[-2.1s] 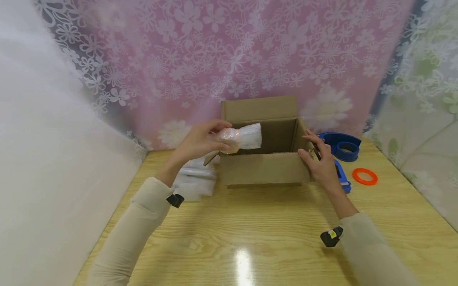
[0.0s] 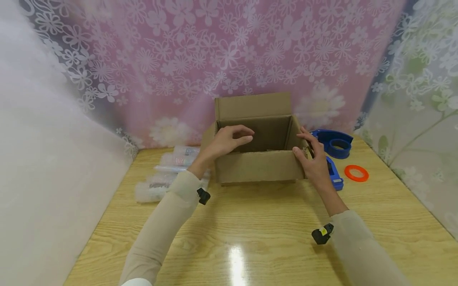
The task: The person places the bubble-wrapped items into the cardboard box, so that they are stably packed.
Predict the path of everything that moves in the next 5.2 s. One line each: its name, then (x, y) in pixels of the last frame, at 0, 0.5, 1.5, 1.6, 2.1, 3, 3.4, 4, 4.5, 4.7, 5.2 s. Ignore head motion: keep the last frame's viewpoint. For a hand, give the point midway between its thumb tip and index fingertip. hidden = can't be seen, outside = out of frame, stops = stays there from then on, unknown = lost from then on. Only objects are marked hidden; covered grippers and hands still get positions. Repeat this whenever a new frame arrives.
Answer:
bubble-wrapped item with dark markings: (159, 192) (159, 192) (159, 192) (159, 192) (173, 191) (167, 200) (168, 194) (164, 162) (187, 141) (202, 132) (237, 124)
left hand: (258, 136) (230, 136) (176, 168) (175, 171) (174, 187) (171, 202) (170, 196) (165, 166) (185, 144) (199, 136) (234, 127)

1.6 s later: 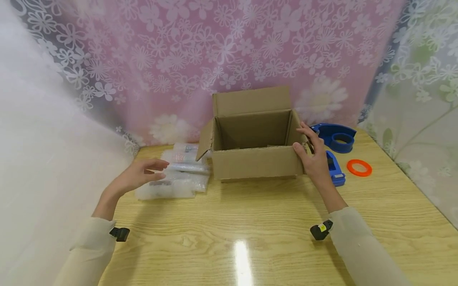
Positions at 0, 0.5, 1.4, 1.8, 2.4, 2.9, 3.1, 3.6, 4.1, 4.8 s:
bubble-wrapped item with dark markings: (165, 190) (167, 190) (162, 199) (164, 193) (158, 161) (180, 139) (194, 131) (230, 121) (256, 124) (262, 128)
left hand: (173, 169) (173, 185) (171, 199) (169, 194) (163, 164) (182, 142) (195, 133) (230, 124) (255, 124) (263, 129)

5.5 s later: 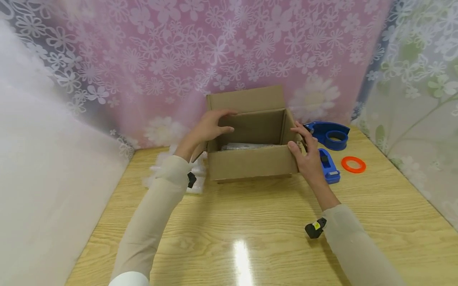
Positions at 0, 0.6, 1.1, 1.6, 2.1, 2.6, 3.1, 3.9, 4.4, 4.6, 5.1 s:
long bubble-wrapped packet: (195, 186) (195, 186) (195, 186) (195, 186) (177, 184) (178, 189) (177, 191) (175, 193) (174, 187) (174, 183) (175, 174)
left hand: (241, 121) (189, 130) (172, 161) (174, 180) (177, 183) (179, 189) (181, 192) (176, 194) (173, 189) (173, 185) (172, 177)

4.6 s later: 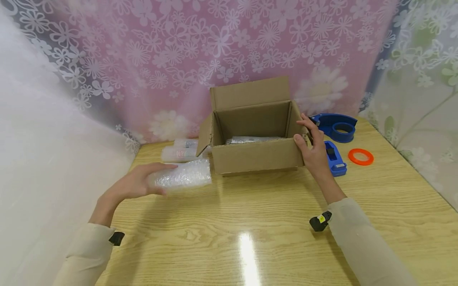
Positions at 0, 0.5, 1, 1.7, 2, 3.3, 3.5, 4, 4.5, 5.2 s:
long bubble-wrapped packet: (178, 176) (179, 168) (181, 162) (201, 144) (219, 133) (264, 126) (265, 129) (259, 139) stops
left hand: (178, 180) (177, 171) (180, 164) (199, 146) (215, 135) (261, 127) (263, 129) (263, 129) (249, 124) (199, 144)

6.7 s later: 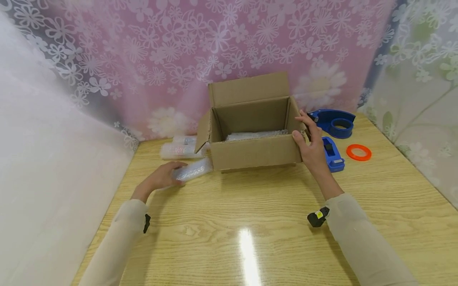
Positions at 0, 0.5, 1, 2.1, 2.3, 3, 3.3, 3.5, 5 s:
flat bluish bubble-wrapped packet: (189, 172) (179, 173) (159, 163) (167, 129) (175, 126) (207, 123) (220, 120) (229, 120) (260, 127)
left hand: (191, 173) (180, 175) (158, 166) (167, 133) (175, 130) (205, 127) (219, 125) (227, 123) (257, 128)

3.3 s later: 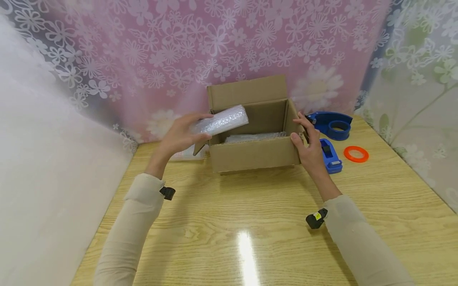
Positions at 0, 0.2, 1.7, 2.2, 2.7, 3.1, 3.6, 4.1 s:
flat bluish bubble-wrapped packet: (219, 122) (228, 121) (259, 129) (252, 136) stops
left hand: (217, 127) (226, 125) (255, 130) (246, 125) (210, 124) (192, 136) (188, 149) (189, 155)

